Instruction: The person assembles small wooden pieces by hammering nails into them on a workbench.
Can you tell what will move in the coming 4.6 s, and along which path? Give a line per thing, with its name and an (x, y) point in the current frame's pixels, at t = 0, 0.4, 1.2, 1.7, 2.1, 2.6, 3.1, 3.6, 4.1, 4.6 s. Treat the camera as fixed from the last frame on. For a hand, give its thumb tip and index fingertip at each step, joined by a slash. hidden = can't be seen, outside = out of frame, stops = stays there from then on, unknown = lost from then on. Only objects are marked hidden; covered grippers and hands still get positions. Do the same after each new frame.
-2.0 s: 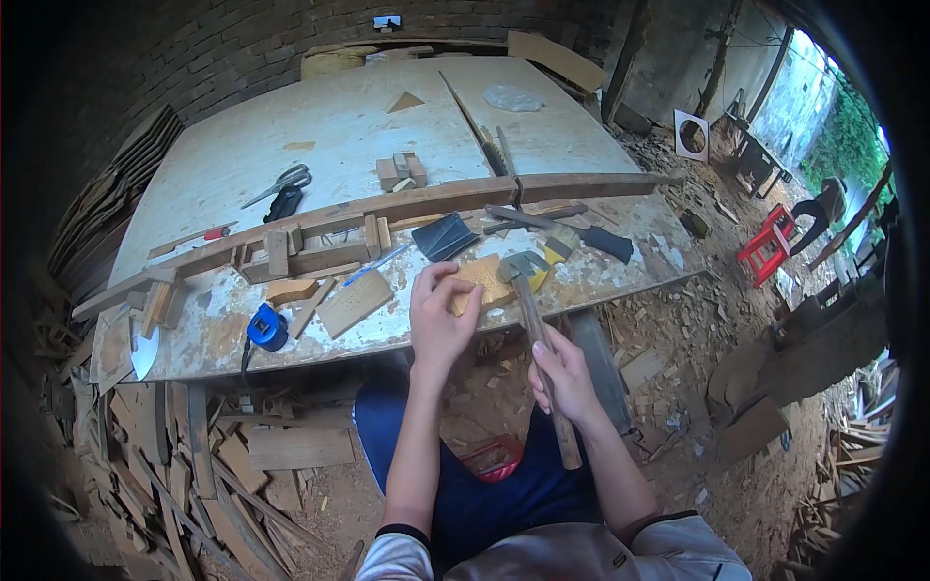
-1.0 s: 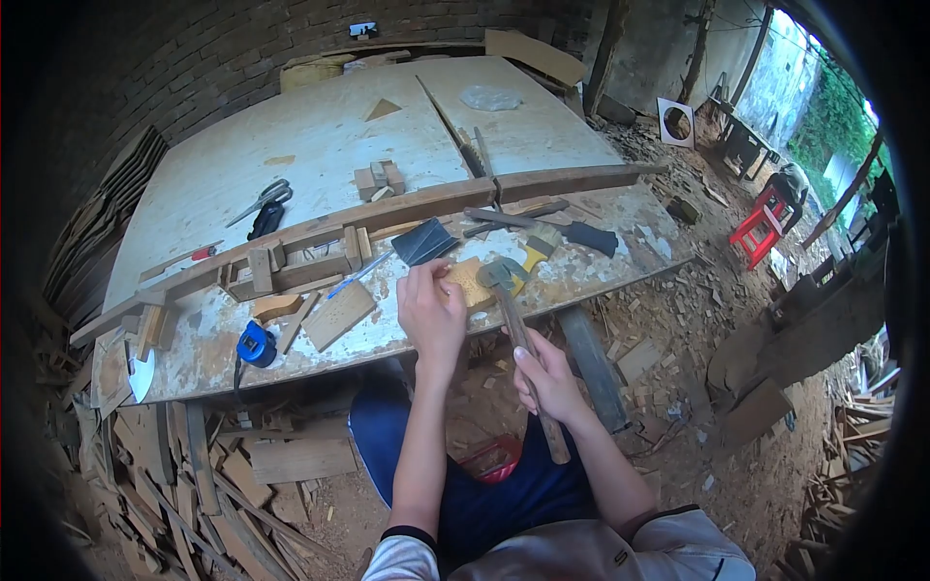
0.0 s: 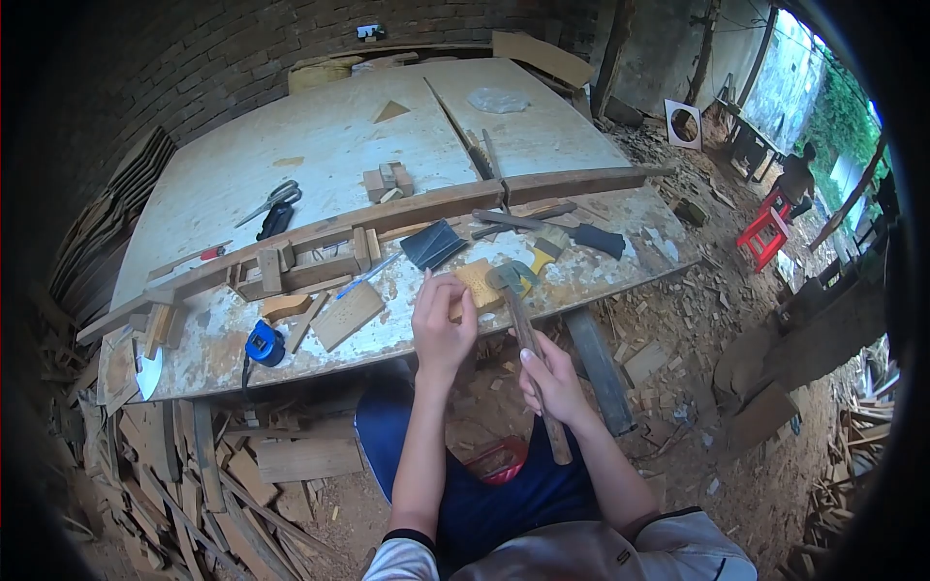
claw hammer with wooden handle: (526, 334) (526, 335) (587, 246) (599, 204) stops
long metal file with black handle: (554, 228) (554, 228) (554, 228) (554, 228) (554, 228) (548, 231) (554, 232) (598, 220) (538, 298) (529, 332)
left hand: (464, 291)/(462, 291) (437, 283)/(438, 285) (465, 310)/(429, 266) (469, 315)/(430, 266) (465, 318)/(433, 265) (466, 318)/(431, 265) (465, 318)/(431, 264) (465, 319)/(429, 264) (474, 319)/(428, 267) (473, 317)/(438, 262)
right hand: (521, 353)/(511, 336) (520, 355)/(511, 335) (578, 264)/(586, 235) (595, 219)/(602, 195) (579, 256)/(576, 235) (596, 253)/(600, 241) (598, 252)/(603, 245) (626, 248)/(623, 256) (557, 357)/(556, 364) (544, 387)/(548, 393)

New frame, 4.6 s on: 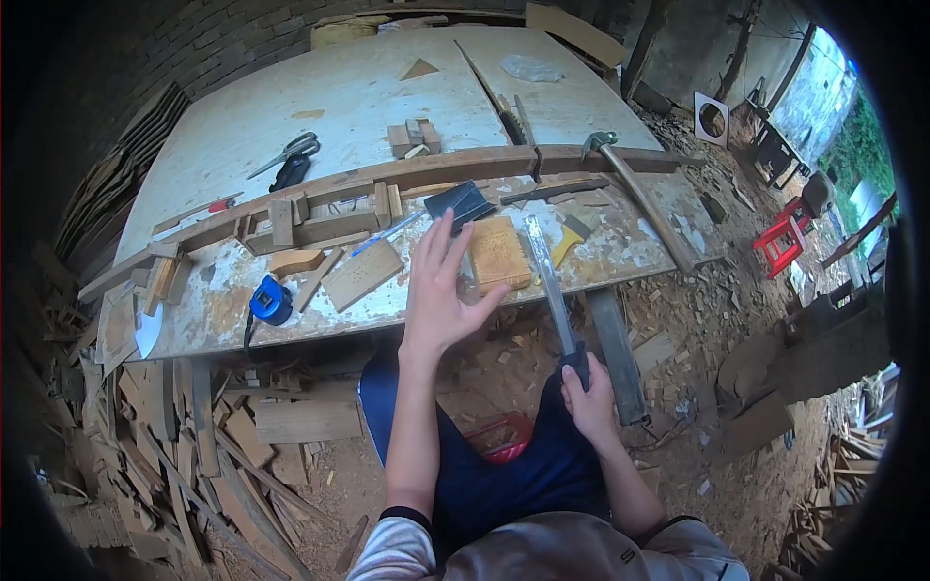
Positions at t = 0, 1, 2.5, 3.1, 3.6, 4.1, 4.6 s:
long metal file with black handle: (558, 308) (541, 351) (539, 345) stops
thick yellow wooden block: (497, 254) (485, 251) (478, 234) stops
left hand: (500, 286)/(469, 224) (494, 290)/(462, 225) (372, 316)/(365, 301) (313, 312)/(302, 306) (204, 255)/(173, 244) (187, 246)/(169, 244) (139, 271)/(154, 275)
right hand: (564, 368)/(568, 374) (542, 406)/(532, 412) (553, 398)/(543, 403) (551, 397)/(541, 401) (549, 399)/(540, 404) (540, 398)/(530, 405) (541, 400)/(531, 406)

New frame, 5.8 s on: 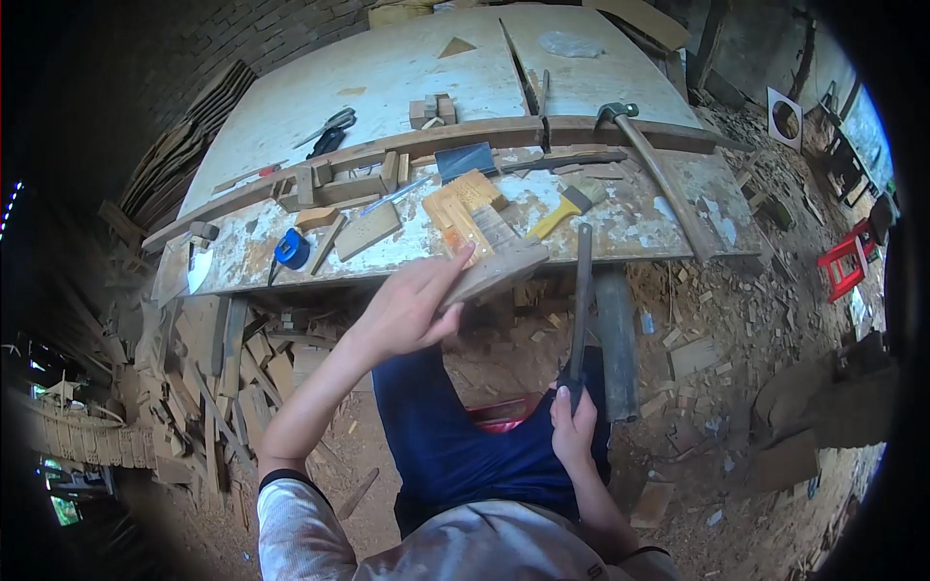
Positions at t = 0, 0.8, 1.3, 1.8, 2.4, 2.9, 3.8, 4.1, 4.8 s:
long metal file with black handle: (580, 322) (535, 290) (524, 291) (559, 282) (627, 220) (601, 199) stops
nailed wooden assembly with yellow slat: (484, 238) (485, 239) (505, 225) (503, 229) (488, 231) (481, 242) stops
flat grey-brown wooden strip: (494, 273) (483, 278) (460, 238) (455, 227) (441, 210) (439, 212) (448, 211) stops
left hand: (452, 305)/(468, 244) (476, 300)/(469, 245) (449, 260)/(415, 216) (470, 271)/(417, 208) (463, 244)/(417, 200) (440, 241)/(433, 220) (421, 262)/(384, 220) (373, 251)/(348, 219) (475, 293)/(428, 266)
right hand: (561, 389)/(551, 388) (529, 353)/(527, 346) (524, 354)/(521, 348) (548, 355)/(543, 351) (633, 256)/(646, 234) (575, 257)/(586, 226) (509, 293)/(497, 252) (505, 295)/(498, 250) (663, 199)/(681, 197)

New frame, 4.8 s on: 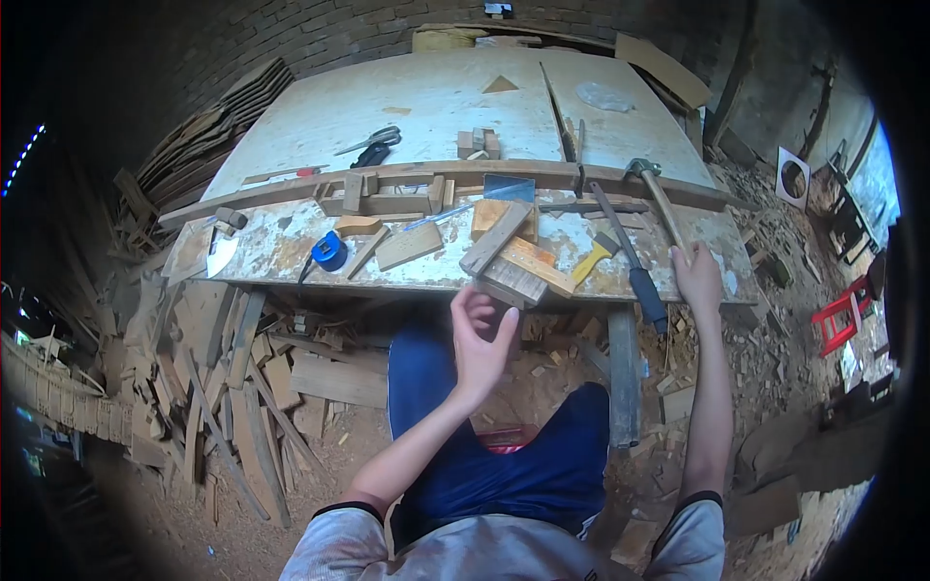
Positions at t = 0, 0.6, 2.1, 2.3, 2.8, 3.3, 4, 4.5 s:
claw hammer with wooden handle: (671, 219) (678, 256) (604, 302) (606, 304) (596, 296) (602, 292) (597, 270) (588, 274)
nailed wooden assembly with yellow slat: (523, 272) (524, 272) (513, 258) (516, 259) (504, 260) (505, 253) (524, 197) (531, 187)
flat grey-brown wooden strip: (496, 238) (498, 237) (539, 279) (542, 280) (533, 274) (542, 267) (539, 247) (559, 269)
left hand: (514, 314)/(471, 285) (496, 264)/(473, 238) (509, 294)/(537, 273) (514, 293)/(542, 275) (503, 287)/(508, 228) (532, 277)/(499, 227) (506, 227)/(512, 173) (527, 217)/(518, 162)
right hand: (677, 249)/(693, 249) (639, 303)/(645, 285) (604, 350)/(617, 322) (606, 353)/(619, 323) (602, 348)/(609, 330) (606, 347)/(611, 327) (598, 317)/(608, 303) (592, 318)/(604, 313)

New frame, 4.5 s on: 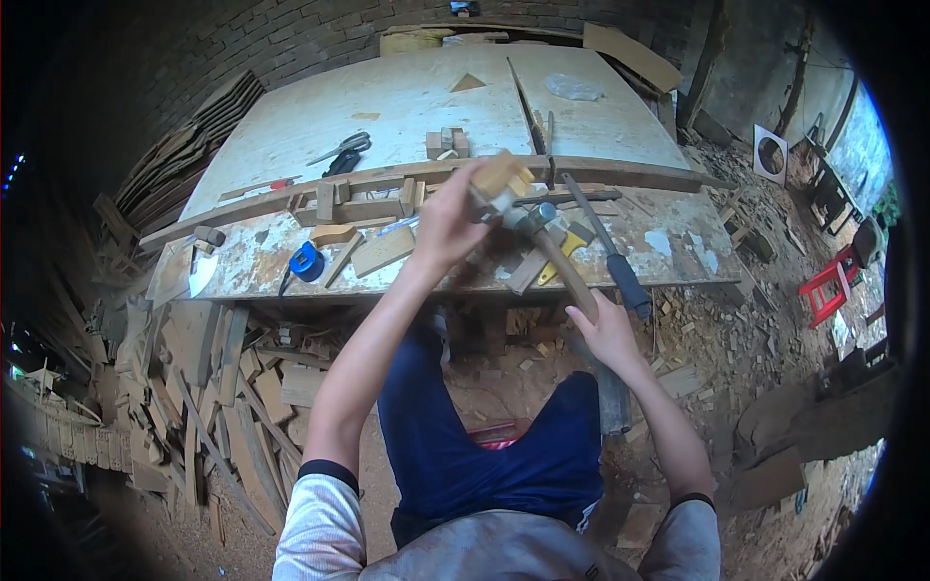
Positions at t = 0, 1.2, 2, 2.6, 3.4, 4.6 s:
claw hammer with wooden handle: (562, 264) (634, 345) (656, 357) (647, 384) (559, 371) (557, 377)
nailed wooden assembly with yellow slat: (497, 183) (252, 226) (259, 253) stops
flat grey-brown wooden strip: (533, 264) (533, 264) (533, 264) (539, 256) (474, 298) (477, 281)
left hand: (497, 212)/(483, 159) (228, 223)/(241, 228) (243, 244)/(230, 245) (528, 290)/(526, 262) (469, 324)/(460, 316) (477, 277)/(498, 282)
right hand: (570, 308)/(583, 302) (617, 388)/(613, 384) (653, 391)/(630, 376) (616, 411)/(628, 394) (538, 401)/(545, 392) (538, 404)/(544, 398)

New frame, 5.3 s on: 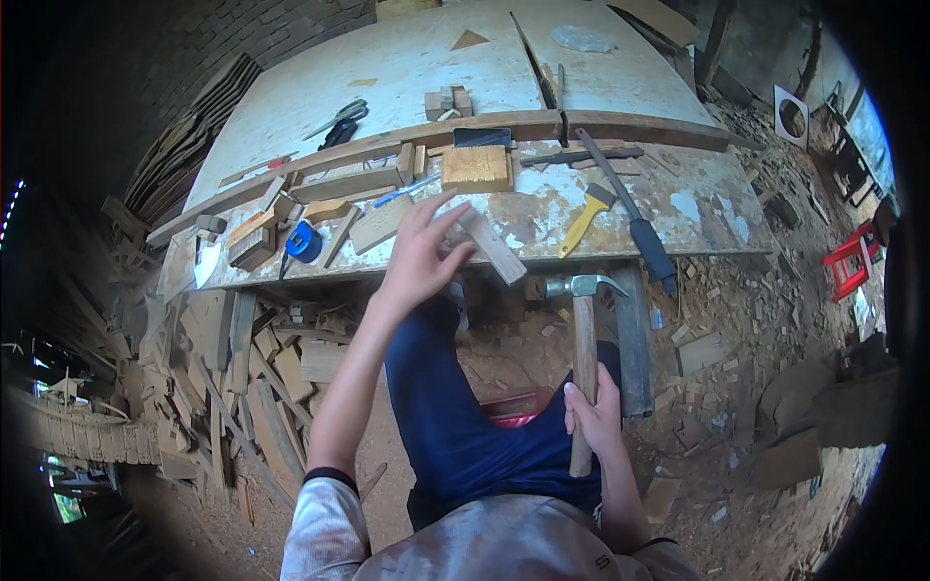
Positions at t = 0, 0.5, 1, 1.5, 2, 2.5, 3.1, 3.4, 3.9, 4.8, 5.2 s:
claw hammer with wooden handle: (586, 356) (606, 344) (599, 294) (592, 278) (589, 250) (591, 256) (600, 243) (601, 242) (586, 252) (573, 264) (566, 275)
flat grey-brown wooden strip: (491, 244) (509, 253) (508, 255) (509, 261) stops
left hand: (464, 235)/(467, 203) (478, 259)/(486, 236) (469, 260)/(480, 242) stops
right hand: (566, 385)/(573, 378) (587, 385)/(593, 368) (591, 342)/(600, 318) (587, 321)/(601, 285) (596, 295)/(603, 255) (602, 296)/(605, 257) (601, 297)/(607, 259) (605, 290)/(611, 250) (608, 295)/(612, 256) (594, 305)/(598, 275) (594, 320)/(597, 287)

